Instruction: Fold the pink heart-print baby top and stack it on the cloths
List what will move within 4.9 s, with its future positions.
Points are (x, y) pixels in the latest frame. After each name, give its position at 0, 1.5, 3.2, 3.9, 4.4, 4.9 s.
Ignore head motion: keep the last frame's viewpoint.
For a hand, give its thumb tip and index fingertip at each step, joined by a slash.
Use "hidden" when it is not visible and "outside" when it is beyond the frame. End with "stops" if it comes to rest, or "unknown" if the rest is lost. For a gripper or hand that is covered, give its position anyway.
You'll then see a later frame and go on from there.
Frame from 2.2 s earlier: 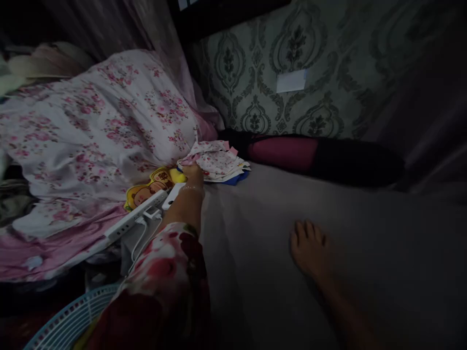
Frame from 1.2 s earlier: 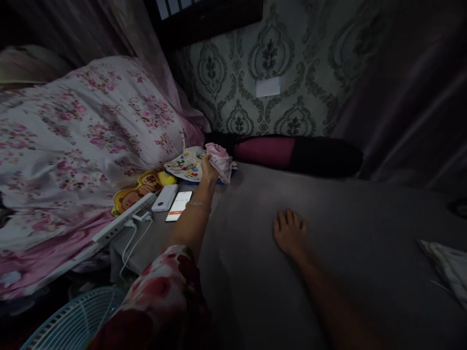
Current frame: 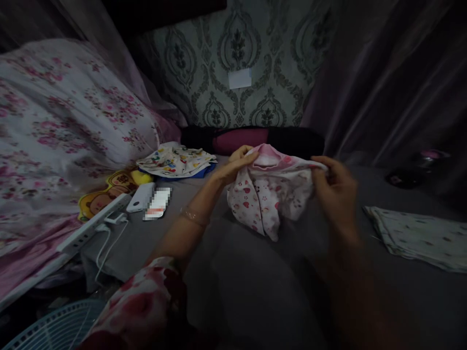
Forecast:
pink heart-print baby top: (270, 190) (272, 203) (272, 166) (272, 180) (266, 171) (268, 168)
left hand: (259, 151)/(256, 153) (225, 174)/(222, 171) (235, 120)/(231, 122) (244, 129)/(240, 133) (238, 123)/(240, 128) (239, 119)/(237, 124)
right hand: (314, 167)/(309, 161) (301, 179)/(299, 176) (332, 127)/(330, 131) (334, 131)/(329, 142) (345, 140)/(337, 148) (334, 115)/(335, 122)

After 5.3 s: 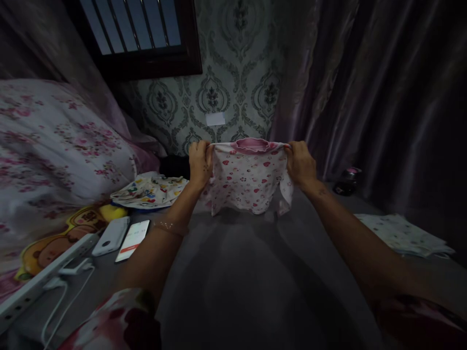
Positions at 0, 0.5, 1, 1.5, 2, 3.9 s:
pink heart-print baby top: (248, 179) (243, 194) (254, 246) (250, 252) (245, 249) (242, 238)
left hand: (213, 145)/(212, 148) (193, 170)/(193, 165) (200, 169)/(194, 168) (223, 201)/(221, 203) (222, 201)/(220, 202) unknown
right hand: (287, 148)/(284, 147) (303, 167)/(301, 161) (300, 168)/(299, 169) (274, 202)/(277, 203) (267, 204)/(270, 205) (237, 202)/(233, 198)

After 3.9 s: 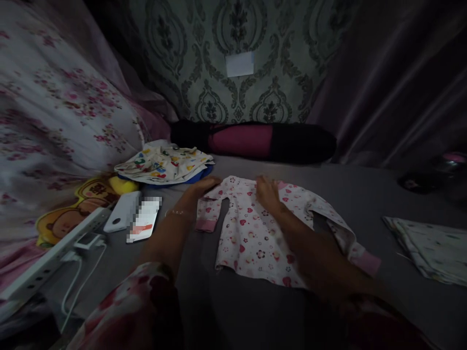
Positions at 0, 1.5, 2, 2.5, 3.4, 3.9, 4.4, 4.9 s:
right hand: (261, 187)/(256, 181) (234, 188)/(238, 178) (230, 190)/(235, 181) (269, 204)/(261, 195) (361, 252)/(361, 249) (368, 242)/(369, 243) (403, 204)/(402, 205) (404, 214)/(402, 213)

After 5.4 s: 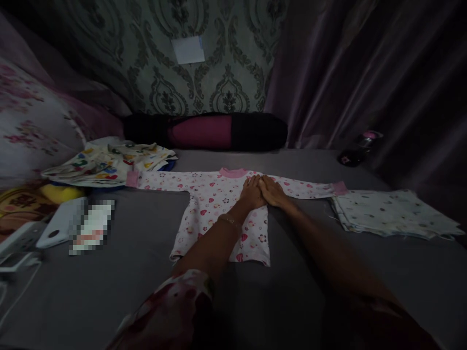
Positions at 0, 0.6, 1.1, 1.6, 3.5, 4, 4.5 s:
left hand: (267, 198)/(263, 178) (256, 199)/(254, 181) (198, 246)/(200, 216) (178, 252)/(188, 230) (193, 201)/(191, 198) (193, 200)/(191, 194) unknown
right hand: (259, 182)/(259, 177) (263, 187)/(264, 179) (249, 246)/(244, 230) (259, 254)/(245, 239) (262, 202)/(265, 204) (265, 204)/(264, 201) (262, 206)/(260, 202)

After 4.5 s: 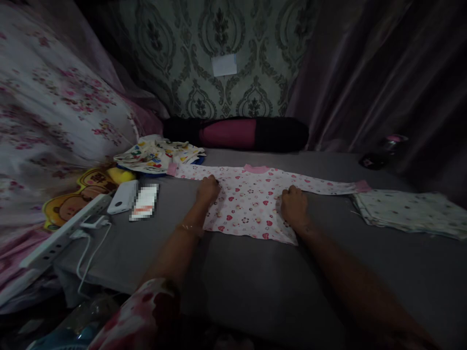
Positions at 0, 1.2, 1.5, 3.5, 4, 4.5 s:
right hand: (286, 197)/(284, 195) (273, 230)/(263, 225) (344, 182)/(336, 183) (367, 155)/(367, 154) (337, 156)/(338, 152) (304, 153)/(302, 151)

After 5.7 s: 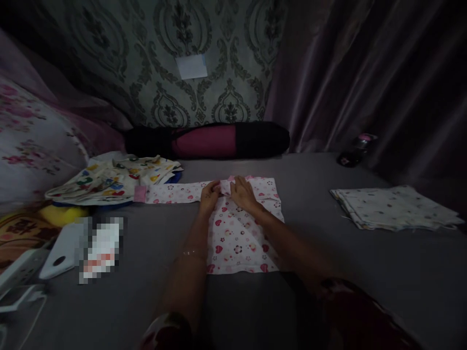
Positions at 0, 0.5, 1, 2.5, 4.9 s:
left hand: (220, 186)/(220, 181) (218, 189)/(220, 183) (233, 190)/(232, 183) (233, 190)/(225, 183) (209, 164)/(211, 166)
right hand: (231, 183)/(233, 179) (237, 191)/(244, 181) (238, 191)/(245, 182) (261, 189)/(268, 179) (251, 180)/(241, 180)

